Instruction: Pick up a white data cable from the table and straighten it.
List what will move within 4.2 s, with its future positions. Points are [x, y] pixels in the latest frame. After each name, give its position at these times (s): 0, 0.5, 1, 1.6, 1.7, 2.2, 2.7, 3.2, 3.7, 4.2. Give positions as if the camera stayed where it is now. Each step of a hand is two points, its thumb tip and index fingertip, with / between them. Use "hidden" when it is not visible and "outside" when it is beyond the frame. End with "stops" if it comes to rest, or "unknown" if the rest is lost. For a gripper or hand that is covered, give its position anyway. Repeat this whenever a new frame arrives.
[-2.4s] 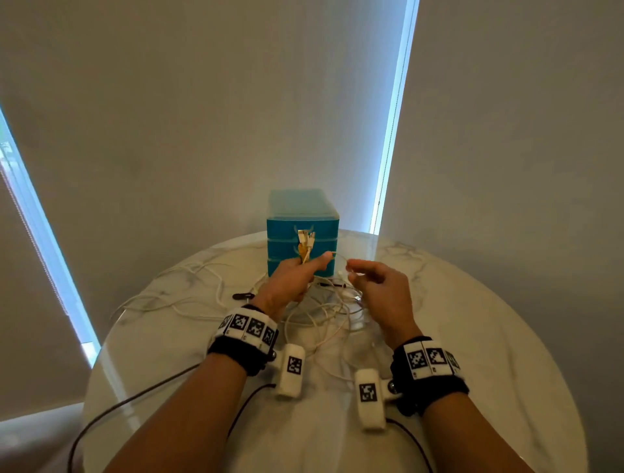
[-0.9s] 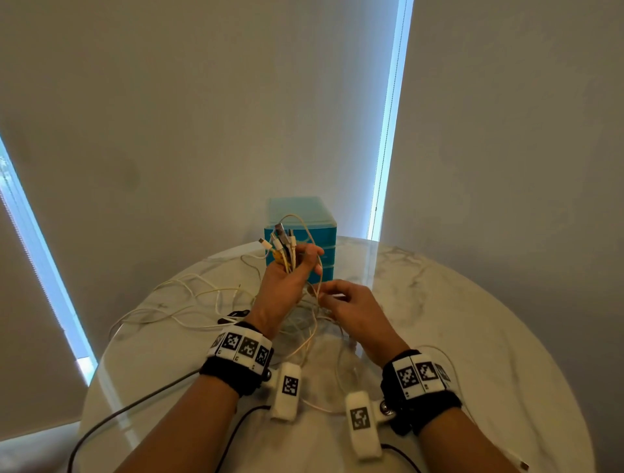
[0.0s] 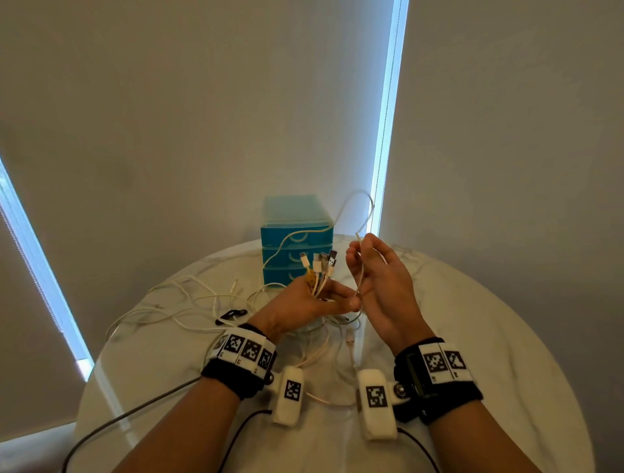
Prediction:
bundle of data cables: [320, 274] [270, 253] [276, 253] [317, 271] [318, 272] [328, 281] [364, 284] [371, 289] [382, 285] [353, 278]
white data cable: [363, 224] [329, 251] [350, 265] [282, 269] [283, 269] [282, 269] [286, 269] [334, 293] [331, 280] [324, 236]
left hand: [352, 303]/[354, 296] [305, 242]/[310, 246] [311, 243]/[317, 261] [349, 296]/[348, 283] [350, 308]/[351, 290] [346, 336]/[357, 316] [340, 286]/[329, 310] [337, 295]/[349, 284] [321, 265]/[328, 279] [325, 233]/[333, 222]
right hand: [369, 243]/[365, 236] [313, 283]/[314, 273] [384, 235]/[372, 237] [330, 263]/[341, 247] [326, 263]/[334, 239] [313, 263]/[291, 274] [377, 236]/[377, 257] [363, 243]/[380, 276] [386, 238]/[396, 270] [328, 264]/[324, 271]

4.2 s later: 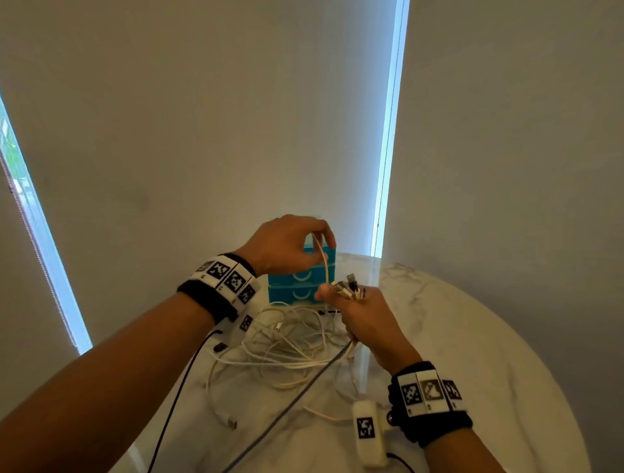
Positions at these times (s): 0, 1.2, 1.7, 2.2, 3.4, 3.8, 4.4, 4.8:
bundle of data cables: [351, 298] [352, 294] [386, 297] [338, 306] [385, 298] [395, 298] [378, 293] [368, 291]
white data cable: [324, 257] [356, 249] [333, 266] [352, 227] [376, 235] [431, 247] [363, 260] [204, 318]
left hand: [325, 254]/[333, 245] [372, 252]/[355, 259] [314, 261]/[316, 269] [316, 215]/[318, 227] [343, 255]/[341, 268] [315, 286]/[307, 273] [329, 268]/[338, 260] [147, 226]/[142, 207]
right hand: [327, 285]/[324, 291] [330, 277]/[326, 282] [371, 265]/[369, 272] [314, 290]/[312, 293] [369, 283]/[369, 291] [383, 281]/[383, 286] [362, 269]/[355, 285] [352, 264]/[367, 289]

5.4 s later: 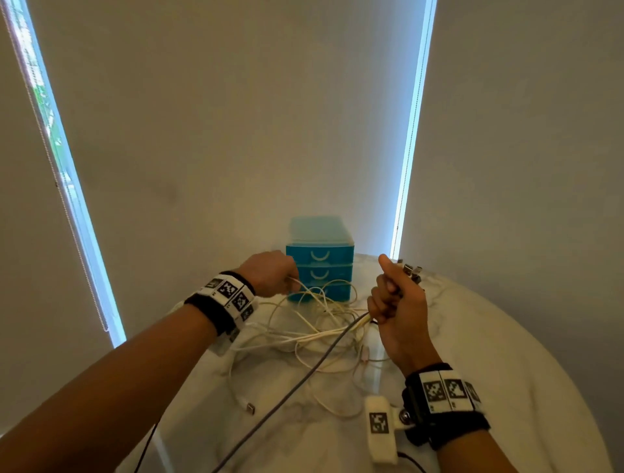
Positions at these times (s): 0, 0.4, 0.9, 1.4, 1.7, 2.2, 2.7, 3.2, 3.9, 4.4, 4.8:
bundle of data cables: [394, 293] [368, 291] [356, 299] [336, 298] [325, 297] [362, 304] [364, 303] [294, 233] [329, 267] [349, 279] [300, 242]
white data cable: [304, 290] [202, 299] hidden hidden hidden hidden hidden hidden hidden hidden hidden
white data cable: [285, 337] [285, 337] [285, 337] [285, 337] [285, 337] [285, 337] [285, 337] [285, 337] [333, 292] [341, 307] [313, 299]
left hand: [294, 287]/[289, 289] [220, 285]/[209, 277] [328, 350]/[338, 335] [241, 299]/[212, 295] [232, 260]/[224, 252] [338, 281]/[334, 265] [374, 282]/[369, 322] [288, 227]/[288, 262] [320, 264]/[335, 297] [345, 277]/[343, 313] [305, 247]/[319, 268]
right hand: [382, 262]/[395, 294] [362, 259]/[372, 293] [373, 256]/[373, 292] [397, 252]/[393, 290] [367, 259]/[356, 290] [373, 264]/[354, 286] [381, 274]/[357, 286] [233, 390]/[256, 386] [363, 289]/[356, 281] [360, 287]/[364, 284] [329, 308]/[329, 289]

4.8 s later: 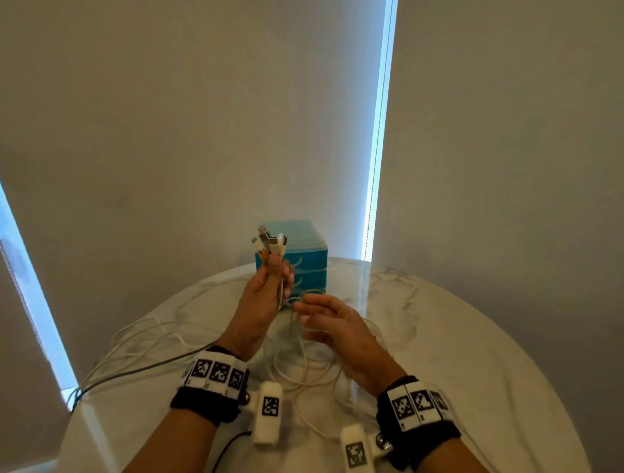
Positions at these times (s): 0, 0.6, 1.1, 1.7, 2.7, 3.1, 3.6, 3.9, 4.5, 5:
bundle of data cables: [270, 249] [294, 255] [194, 243] [280, 266] [240, 266] [273, 275] [266, 271] [244, 266] [237, 267] [211, 265]
white data cable: [288, 312] [281, 331] [277, 322] [326, 281] [307, 283] [334, 261] [315, 273] [294, 289] [303, 282] [289, 283]
left hand: [276, 254]/[292, 276] [295, 262]/[306, 279] [201, 239]/[219, 253] [302, 273]/[305, 274] [271, 254]/[282, 256] [308, 282]/[309, 285] [305, 277]/[305, 276] [289, 261]/[288, 268] [282, 258]/[281, 262] [255, 249]/[260, 252]
right hand: [304, 318]/[304, 298] [284, 316]/[282, 320] [304, 351]/[302, 342] [326, 294]/[336, 284] [278, 316]/[285, 315] [367, 271]/[364, 272] [331, 274]/[322, 285] [309, 313]/[326, 298] [324, 297]/[326, 284] [314, 300]/[311, 310]

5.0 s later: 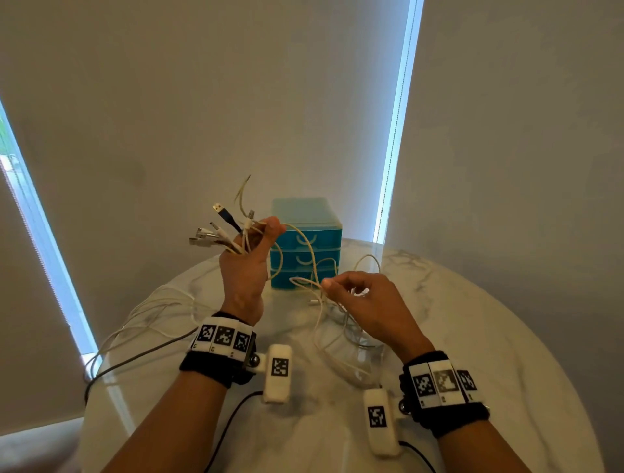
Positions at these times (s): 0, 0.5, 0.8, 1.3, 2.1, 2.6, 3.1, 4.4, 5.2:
bundle of data cables: [228, 238] [253, 240] [305, 257] [286, 247] [222, 239] [248, 240] [235, 238] [297, 260] [220, 244]
white data cable: [310, 256] [324, 252] [362, 251] [354, 254] [312, 251] [307, 258] [309, 256] [368, 261] [356, 243]
left hand: [272, 224]/[276, 227] [290, 231]/[296, 237] [330, 265]/[333, 279] [321, 257]/[314, 257] [268, 225]/[270, 226] [298, 238]/[295, 235] [285, 235]/[279, 231] [332, 278]/[332, 270] [257, 239]/[257, 243]
right hand: [329, 277]/[326, 287] [335, 273]/[324, 276] [388, 249]/[377, 247] [394, 247]/[380, 243] [365, 299]/[357, 291] [322, 290]/[317, 282] [337, 267]/[332, 274] [377, 257]/[372, 257] [440, 257]/[445, 254]

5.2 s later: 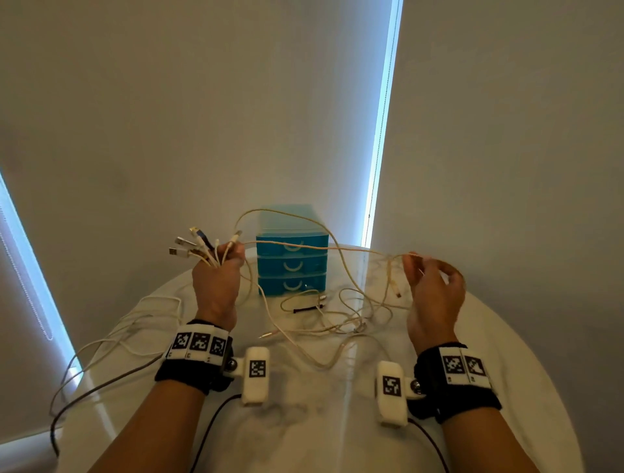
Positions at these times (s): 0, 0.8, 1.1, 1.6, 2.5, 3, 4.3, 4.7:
bundle of data cables: [205, 252] [188, 240] [199, 239] [251, 258] [186, 236] [177, 232] [251, 254] [263, 263]
white data cable: [341, 249] [386, 226] [341, 235] [305, 276] [343, 228] [39, 124] [140, 317] [140, 316]
left hand: [243, 246]/[243, 250] [211, 234]/[224, 240] [229, 222]/[245, 244] [289, 265]/[284, 272] [207, 211]/[229, 240] [231, 224]/[210, 243] [270, 255]/[266, 271] [288, 265]/[279, 285]
right hand: [423, 261]/[429, 257] [435, 234]/[434, 221] [345, 216]/[330, 219] [324, 284]/[313, 289] [407, 215]/[399, 214] [235, 164]/[258, 142] [320, 274]/[321, 278] [310, 309]/[299, 294]

